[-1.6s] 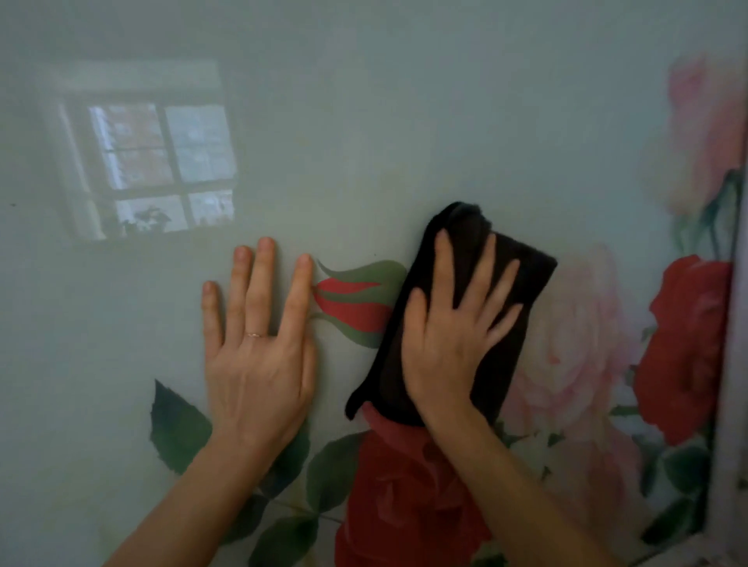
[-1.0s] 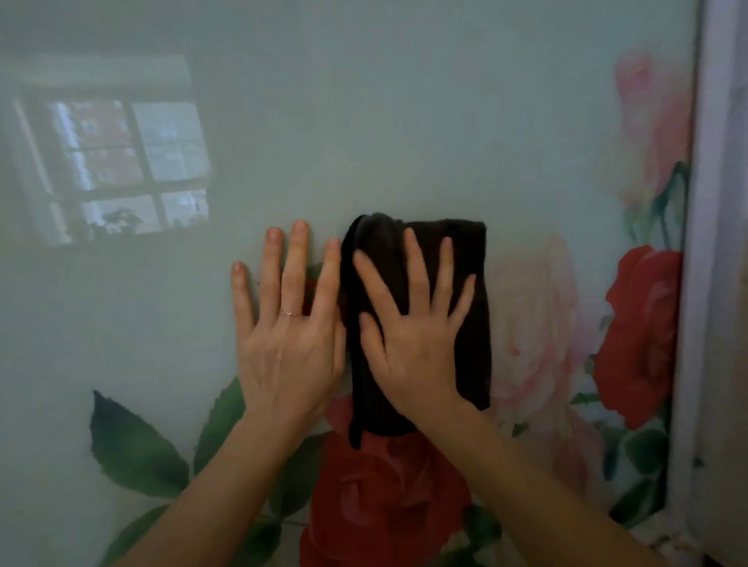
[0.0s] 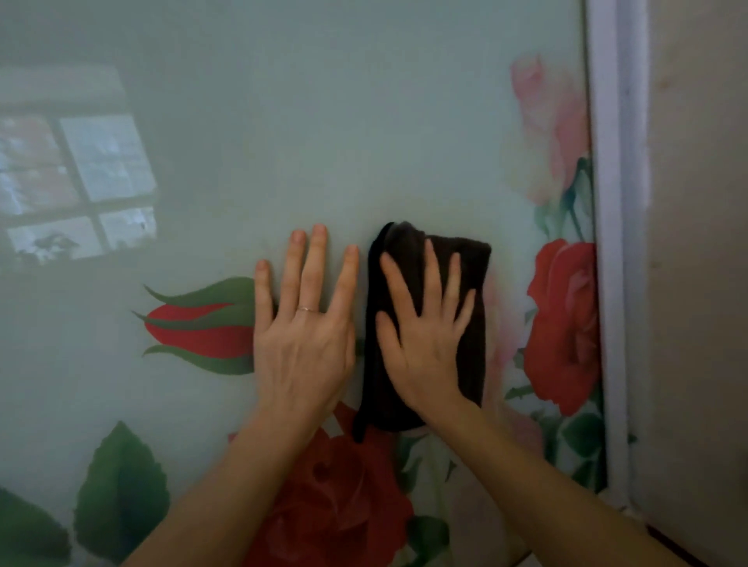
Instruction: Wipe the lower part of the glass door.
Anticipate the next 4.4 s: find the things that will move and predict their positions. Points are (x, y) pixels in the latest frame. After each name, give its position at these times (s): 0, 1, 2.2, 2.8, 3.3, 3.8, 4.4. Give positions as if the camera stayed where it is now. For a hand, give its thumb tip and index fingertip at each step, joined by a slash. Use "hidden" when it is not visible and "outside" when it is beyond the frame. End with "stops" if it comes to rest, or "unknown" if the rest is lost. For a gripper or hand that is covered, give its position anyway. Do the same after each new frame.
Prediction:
dark cleaning cloth: (425, 327) (490, 303) (555, 280) (569, 317) (572, 317) (566, 330) (497, 376)
left hand: (335, 296)/(342, 239) (419, 259)/(416, 208) (505, 258)/(513, 213) (501, 258)/(513, 213) (490, 273)/(504, 221) (442, 266)/(459, 223) (459, 305)/(474, 264)
right hand: (381, 305)/(394, 249) (443, 295)/(440, 249) (519, 267)/(532, 216) (555, 298)/(569, 260) (553, 297)/(571, 259) (553, 308)/(571, 278) (466, 350)/(489, 307)

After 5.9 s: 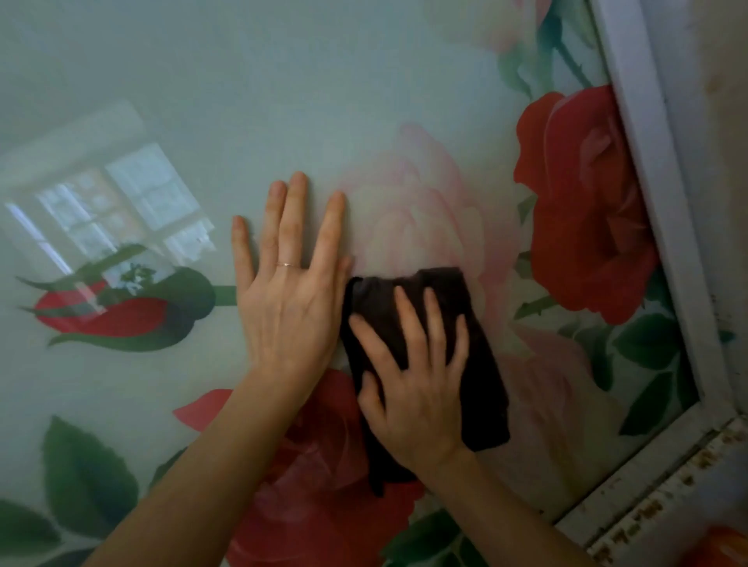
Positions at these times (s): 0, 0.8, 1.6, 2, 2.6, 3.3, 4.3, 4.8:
dark cleaning cloth: (424, 372) (372, 356) (362, 359) (315, 428) (272, 453) (205, 511) outside outside
left hand: (337, 244)/(320, 192) (235, 281)/(209, 224) (180, 302)/(144, 245) (159, 321)/(128, 266) (106, 364)/(66, 311) (22, 449)/outside outside outside
right hand: (368, 360)/(360, 306) (320, 349)/(299, 293) (312, 351)/(294, 293) (257, 424)/(224, 375) (216, 454)/(171, 409) (147, 502)/(110, 466) outside outside

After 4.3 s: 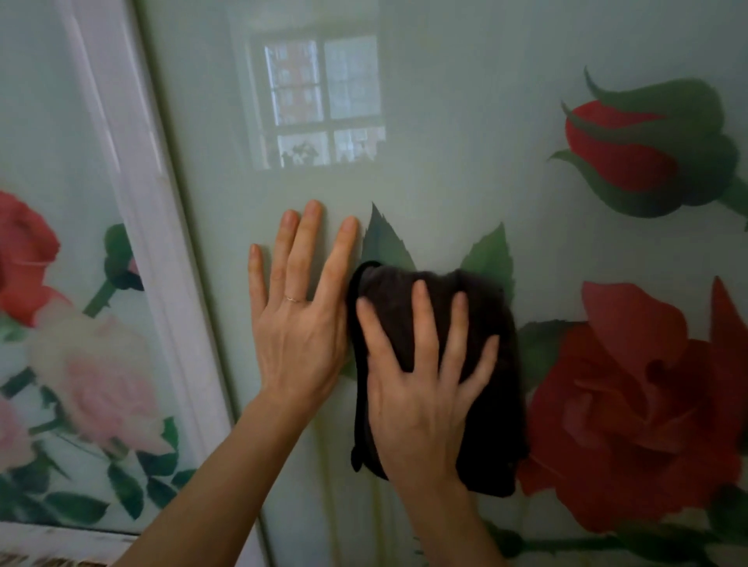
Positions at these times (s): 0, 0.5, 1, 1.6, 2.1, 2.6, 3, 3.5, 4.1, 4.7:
dark cleaning cloth: (438, 379) (393, 388) (349, 388) (342, 396) (336, 377) (270, 297) (265, 277) (250, 239) (294, 414) (308, 453)
left hand: (335, 266)/(332, 217) (268, 278)/(269, 224) (235, 290)/(231, 243) (190, 308)/(187, 256) (172, 338)/(146, 279) (171, 338)/(130, 283) (173, 337)/(132, 280) (177, 351)/(127, 293) (185, 383)/(143, 338) (169, 394)/(148, 349)
right hand: (376, 336)/(370, 290) (337, 352)/(323, 311) (300, 355)/(286, 312) (291, 370)/(261, 333) (286, 355)/(254, 322) (222, 281)/(175, 255) (217, 269)/(157, 243) (186, 228)/(149, 182) (248, 413)/(199, 390) (263, 451)/(218, 431)

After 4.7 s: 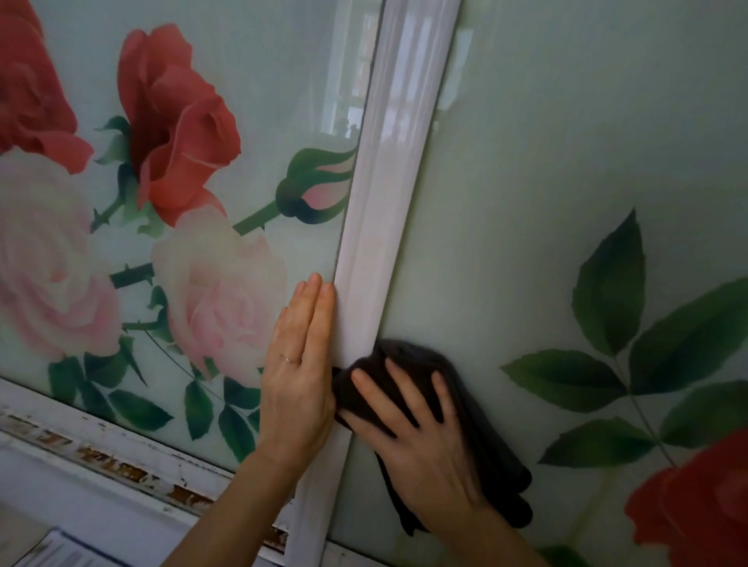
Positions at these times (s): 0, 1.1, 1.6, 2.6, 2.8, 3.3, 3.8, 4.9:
dark cleaning cloth: (432, 435) (510, 424) (457, 427) (598, 455) (580, 444) (626, 445) (677, 456) (666, 456)
left hand: (315, 335)/(316, 285) (347, 339)/(358, 290) (374, 341)/(371, 300) (434, 369)/(447, 325) (487, 382)/(492, 338) (476, 384)/(494, 337) (490, 389)/(493, 337) (549, 381)/(549, 320)
right hand: (378, 418)/(343, 385) (466, 397)/(466, 346) (406, 392)/(404, 354) (557, 411)/(587, 372) (520, 403)/(532, 357) (567, 402)/(595, 359) (615, 414)/(651, 367) (610, 407)/(630, 362)

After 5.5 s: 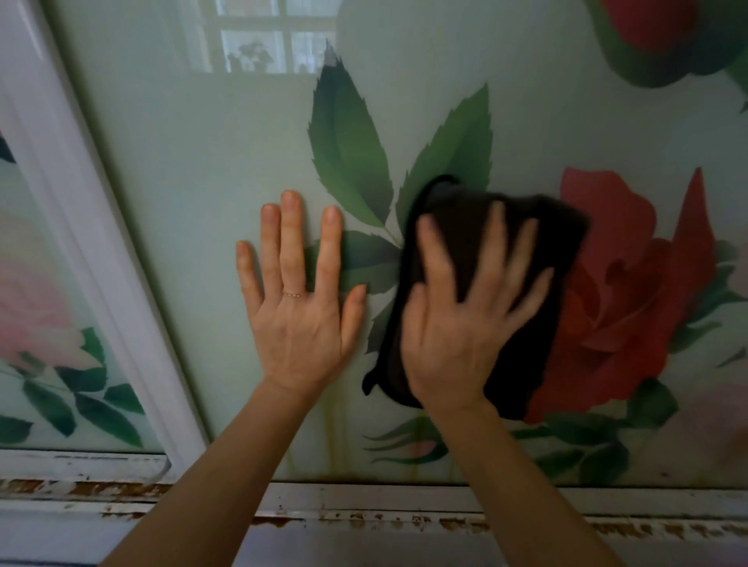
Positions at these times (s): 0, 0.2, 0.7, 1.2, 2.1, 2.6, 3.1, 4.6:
dark cleaning cloth: (479, 299) (506, 309) (492, 315) (565, 310) (630, 315) (683, 317) (735, 315) outside
left hand: (358, 275)/(326, 205) (355, 275)/(323, 206) (354, 272)/(318, 205) (481, 266)/(488, 208) (497, 277)/(492, 210) (498, 272)/(492, 207) (619, 256)/(663, 205) (712, 281)/(746, 215)
right hand: (432, 270)/(439, 216) (457, 288)/(453, 236) (436, 293)/(437, 241) (508, 277)/(527, 222) (579, 275)/(620, 219) (644, 279)/(694, 224) (704, 272)/outside outside

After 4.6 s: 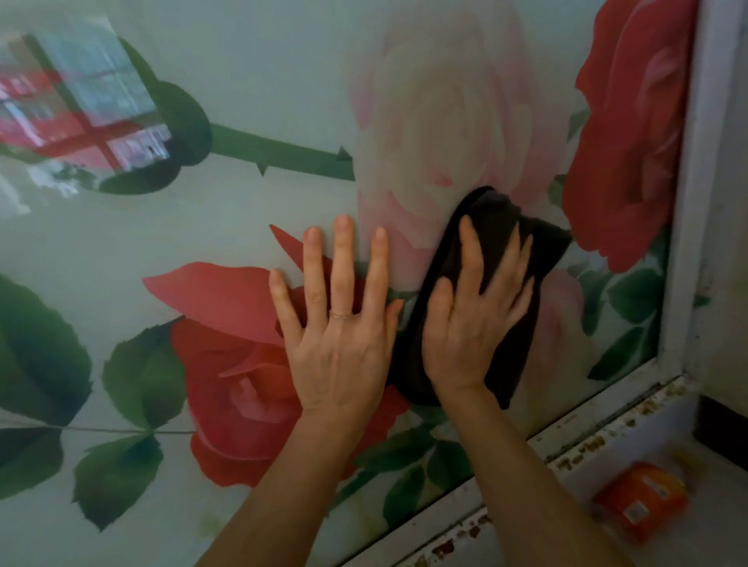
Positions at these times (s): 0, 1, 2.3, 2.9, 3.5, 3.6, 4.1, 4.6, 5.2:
dark cleaning cloth: (479, 302) (491, 311) (605, 279) (630, 297) (613, 326) (591, 336) (566, 353) (567, 367) (621, 348)
left hand: (387, 290)/(363, 234) (411, 263)/(418, 205) (546, 237)/(569, 187) (536, 234)/(573, 186) (519, 255)/(565, 205) (527, 253)/(568, 204) (525, 272)/(543, 229) (498, 295)/(530, 253) (485, 299)/(531, 254)
right hand: (446, 272)/(473, 218) (439, 290)/(445, 237) (571, 251)/(596, 204) (600, 274)/(624, 236) (594, 300)/(618, 262) (569, 309)/(586, 271) (533, 331)/(546, 292) (538, 340)/(553, 305) (608, 319)/(631, 292)

